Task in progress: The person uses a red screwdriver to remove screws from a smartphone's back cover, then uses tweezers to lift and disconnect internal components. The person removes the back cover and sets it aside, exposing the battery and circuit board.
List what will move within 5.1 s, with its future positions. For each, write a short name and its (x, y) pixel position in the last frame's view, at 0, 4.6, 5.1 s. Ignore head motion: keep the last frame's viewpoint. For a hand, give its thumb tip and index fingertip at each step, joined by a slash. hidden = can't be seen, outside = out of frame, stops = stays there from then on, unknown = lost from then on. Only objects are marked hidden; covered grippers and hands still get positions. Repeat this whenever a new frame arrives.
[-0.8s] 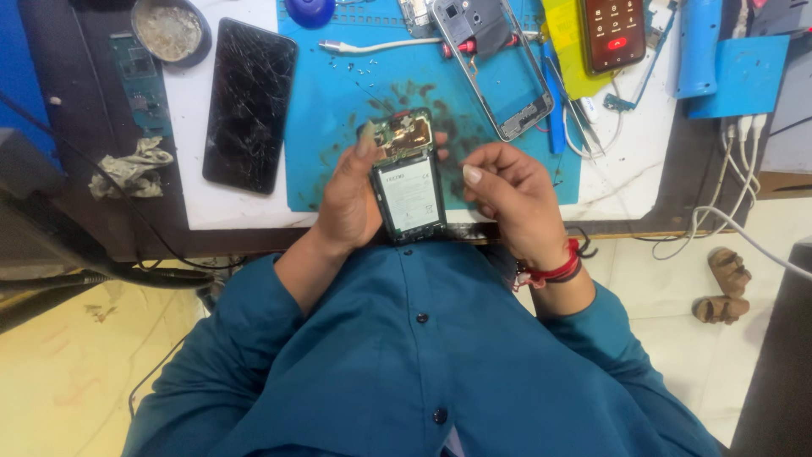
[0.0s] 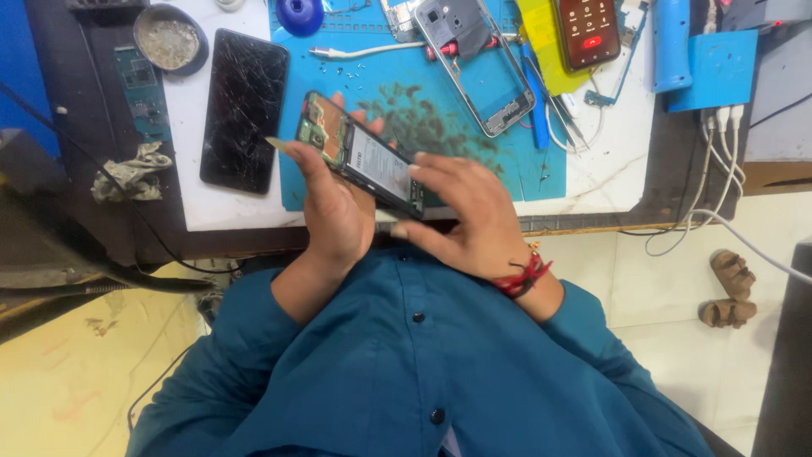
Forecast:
opened smartphone with exposed battery: (362, 157) (382, 152) (384, 149)
left hand: (290, 147)/(339, 97) (398, 184)/(365, 107) (400, 178)/(367, 103)

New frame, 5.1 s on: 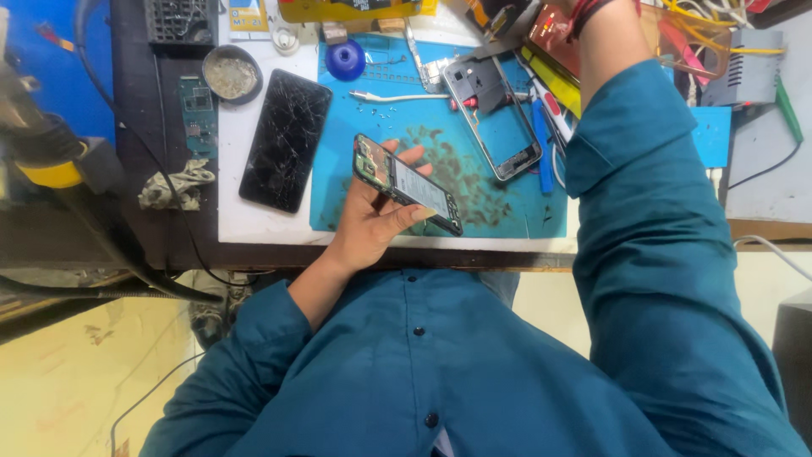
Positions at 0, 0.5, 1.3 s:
black phone display panel: hidden (546, 21) outside

